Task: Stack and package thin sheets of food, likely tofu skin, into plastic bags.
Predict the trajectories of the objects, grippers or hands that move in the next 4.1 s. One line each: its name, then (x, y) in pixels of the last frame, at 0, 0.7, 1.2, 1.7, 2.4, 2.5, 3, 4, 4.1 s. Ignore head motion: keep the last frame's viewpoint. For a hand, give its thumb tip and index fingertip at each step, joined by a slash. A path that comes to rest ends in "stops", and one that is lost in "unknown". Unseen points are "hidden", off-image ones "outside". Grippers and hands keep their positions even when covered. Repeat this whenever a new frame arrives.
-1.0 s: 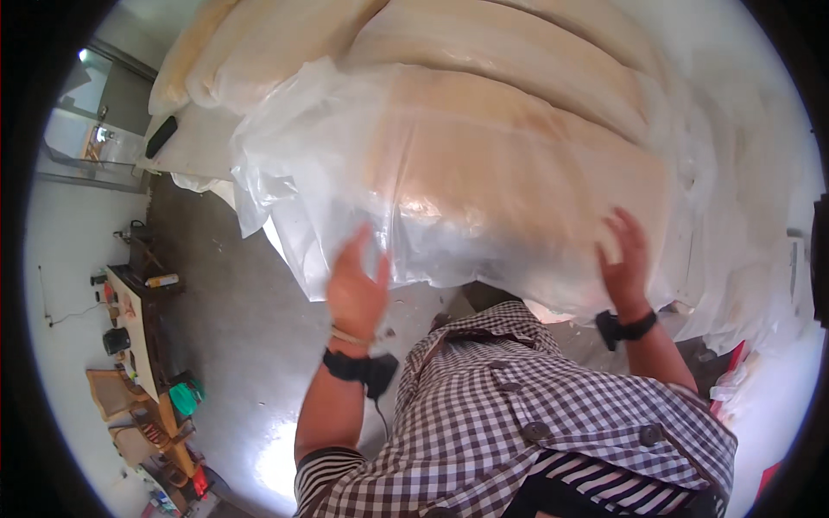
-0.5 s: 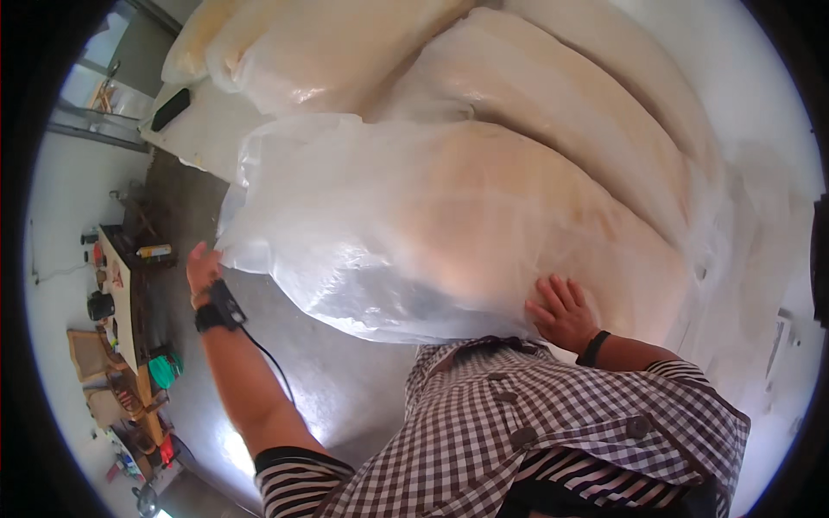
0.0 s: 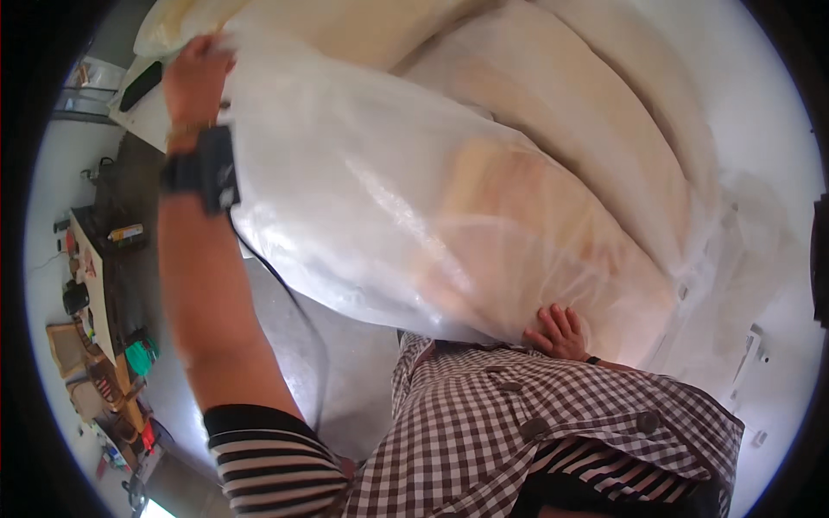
stack of tofu skin in a clear plastic bag: (473, 227) (442, 231) (436, 219) (554, 264) (516, 253) (516, 250) (564, 230) (468, 115) (468, 115)
left hand: (228, 63)/(231, 51) (276, 254)/(249, 239) (316, 265)/(285, 257) (530, 250)/(535, 228) (451, 260)/(448, 247) (443, 275)/(440, 265) (482, 223)/(482, 187) (404, 155)/(405, 148) (422, 180)/(423, 174)
right hand: (541, 344)/(530, 332) (470, 108)/(470, 121) (478, 123)/(473, 136) (591, 216)/(573, 229) (547, 174)/(526, 185) (559, 166)/(536, 174) (575, 271)/(595, 250) (718, 302)/(700, 293) (725, 295)/(712, 287)

